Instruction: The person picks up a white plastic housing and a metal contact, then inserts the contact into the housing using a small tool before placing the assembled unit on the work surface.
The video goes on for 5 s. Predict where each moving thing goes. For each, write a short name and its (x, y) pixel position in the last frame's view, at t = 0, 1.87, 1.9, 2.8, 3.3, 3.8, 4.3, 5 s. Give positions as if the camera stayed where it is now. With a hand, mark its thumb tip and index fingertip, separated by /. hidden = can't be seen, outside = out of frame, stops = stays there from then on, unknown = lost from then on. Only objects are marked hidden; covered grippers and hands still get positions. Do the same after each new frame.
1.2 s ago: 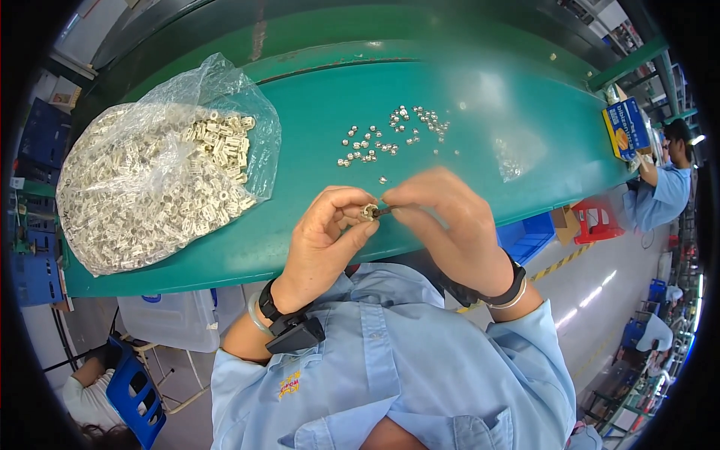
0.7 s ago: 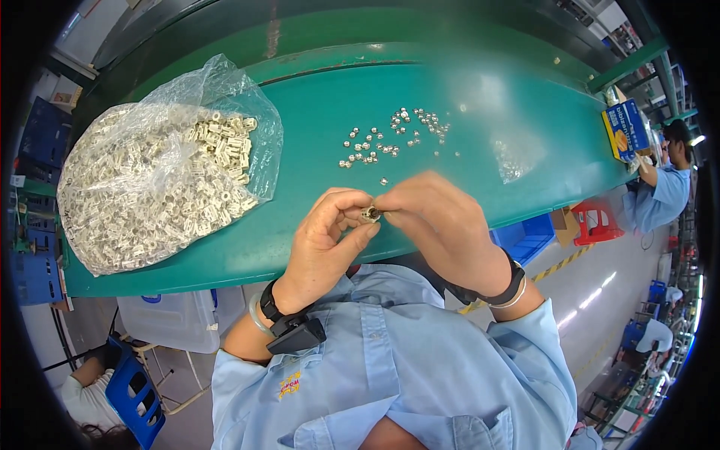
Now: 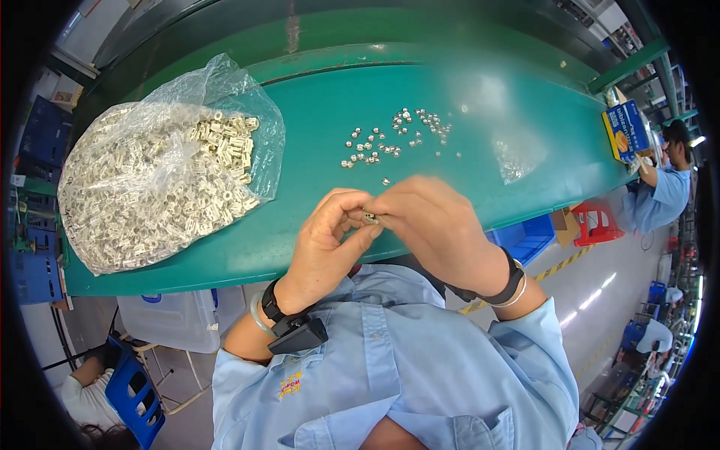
white plastic housing: hidden hidden hidden (300, 205) (301, 203) (309, 212) (324, 215) (356, 206)
thin dark insertion tool: hidden (422, 189) (422, 189) (427, 159) (482, 153) (468, 152) (464, 153) (459, 167)
small round metal contact: (458, 155) (458, 155) (458, 155) (458, 155) (458, 155) (458, 155) (460, 154) (444, 167)
left hand: (376, 230)/(374, 200) (239, 150)/(247, 139) (239, 152)/(249, 140) (295, 215)/(307, 189) (299, 209)/(307, 185) (312, 212)/(316, 198) (327, 219)/(326, 204) (356, 215)/(362, 190)
right hand: (388, 220)/(378, 205) (431, 190)/(432, 179) (432, 189)/(433, 177) (440, 162)/(437, 150) (497, 153)/(495, 143) (475, 153)/(473, 145) (472, 154)/(470, 145) (472, 167)/(472, 157)

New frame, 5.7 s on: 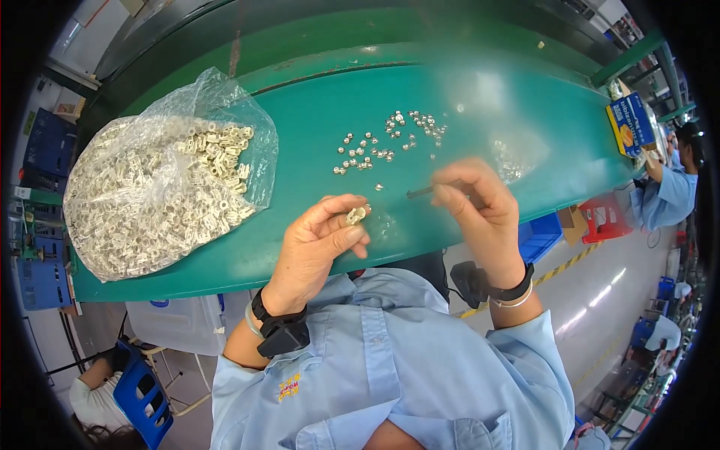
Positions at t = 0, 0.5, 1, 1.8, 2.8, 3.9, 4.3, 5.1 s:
white plastic housing: (357, 215) (362, 218) (361, 220) (362, 221) (356, 227) (345, 233) (343, 232) (338, 230)
thin dark insertion tool: (423, 191) (390, 213) (376, 218) hidden (368, 226) (357, 233) stops
small round metal contact: (408, 196) (377, 217) hidden hidden hidden hidden hidden hidden
left hand: (356, 227)/(361, 204) (363, 228)/(361, 204) (364, 233)/(360, 210) (366, 236)/(361, 213) (359, 241)/(351, 218) (346, 246)/(340, 225) (346, 244)/(338, 224) (340, 239)/(337, 223)
right hand: (437, 192)/(436, 179) (408, 209)/(406, 196) (391, 220)/(388, 205) unknown

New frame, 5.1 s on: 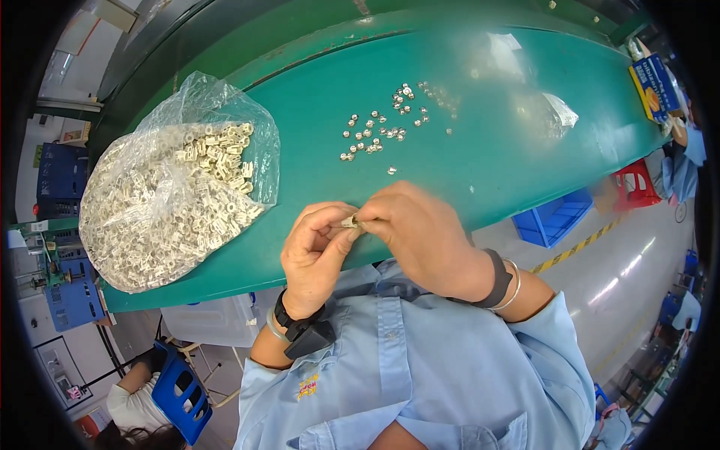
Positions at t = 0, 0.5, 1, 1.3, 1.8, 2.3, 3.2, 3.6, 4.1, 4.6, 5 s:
white plastic housing: (350, 222) (351, 233) (350, 232) (349, 232) (349, 235) (347, 234) (308, 210) (335, 208) (344, 208) stops
thin dark insertion tool: (366, 233) (365, 235) hidden hidden hidden hidden (410, 205) (381, 212) (348, 206) hidden hidden
left hand: (353, 231)/(348, 215) (351, 243)/(342, 223) (355, 243)/(348, 222) (355, 242)/(348, 219) (356, 244)/(349, 222) (358, 244)/(350, 224) (308, 214)/(312, 188) (337, 217)/(338, 197) (346, 217)/(343, 198) (348, 214)/(344, 202) (350, 214)/(341, 199)
right hand: (370, 232)/(366, 216) (381, 244)/(379, 232) (373, 246)/(367, 236) (377, 244)/(370, 233) (377, 247)/(372, 234) (376, 249)/(370, 237) (427, 213)/(425, 202) (398, 214)/(396, 202) (361, 207)/(357, 198) (355, 218)/(338, 209) (354, 206)/(347, 199)

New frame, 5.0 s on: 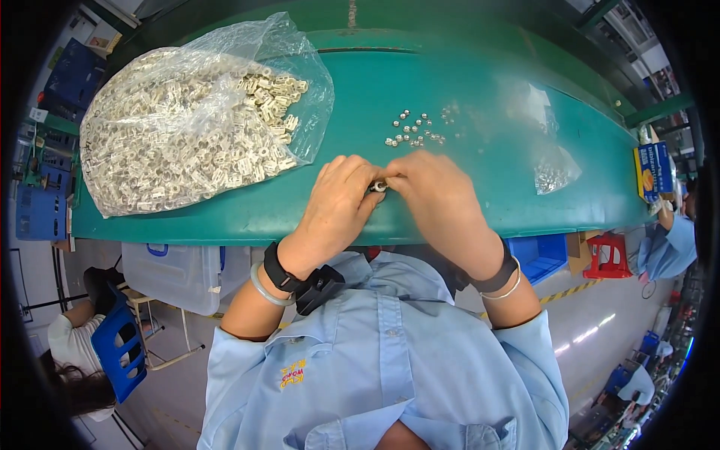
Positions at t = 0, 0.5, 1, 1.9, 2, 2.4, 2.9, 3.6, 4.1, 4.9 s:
white plastic housing: (379, 186) (379, 185) (380, 184) (362, 200) (363, 201) (367, 205) (368, 206) (376, 210) (380, 202) (384, 173)
thin dark insertion tool: hidden hidden (389, 183) (392, 203) (387, 203) (380, 205) (384, 210) (400, 209) (405, 204) (435, 186)
left hand: (377, 196)/(377, 179) (379, 197)/(382, 187) (375, 192)/(378, 181) (344, 198)/(359, 179) (346, 200)/(360, 181) (351, 204)/(362, 189) (354, 204)/(366, 192) (360, 203)/(379, 193) (367, 199)/(381, 190) (378, 186)/(377, 169)
right hand: (393, 186)/(390, 177) (400, 201)/(388, 187) (402, 189)/(399, 180) (409, 207)/(413, 197) (406, 211)/(408, 200) (392, 216)/(398, 203) (400, 220)/(396, 211) (418, 214)/(418, 205) (422, 217)/(423, 205) (449, 194)/(451, 182)

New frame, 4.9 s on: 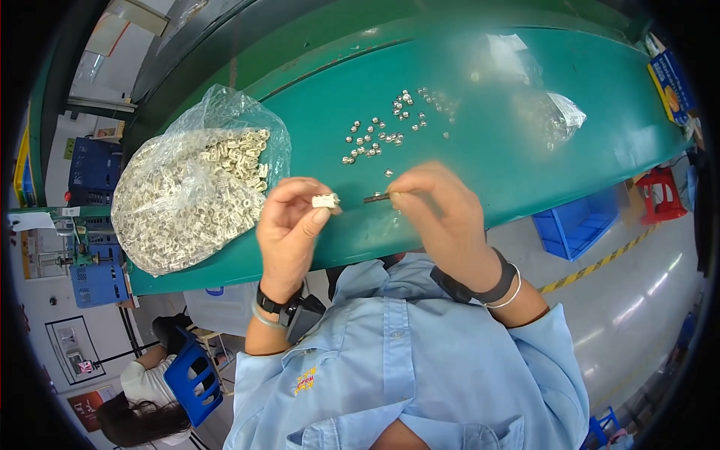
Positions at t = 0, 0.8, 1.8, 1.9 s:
white plastic housing: (325, 201) (315, 192) (354, 202) (355, 203)
left hand: (323, 215)/(318, 200) (324, 202)/(314, 181) (358, 213)/(359, 182) (358, 213)/(359, 181)
right hand: (399, 201)/(396, 189) (399, 204)/(396, 193) (365, 216)/(362, 206) (365, 216)/(362, 206)

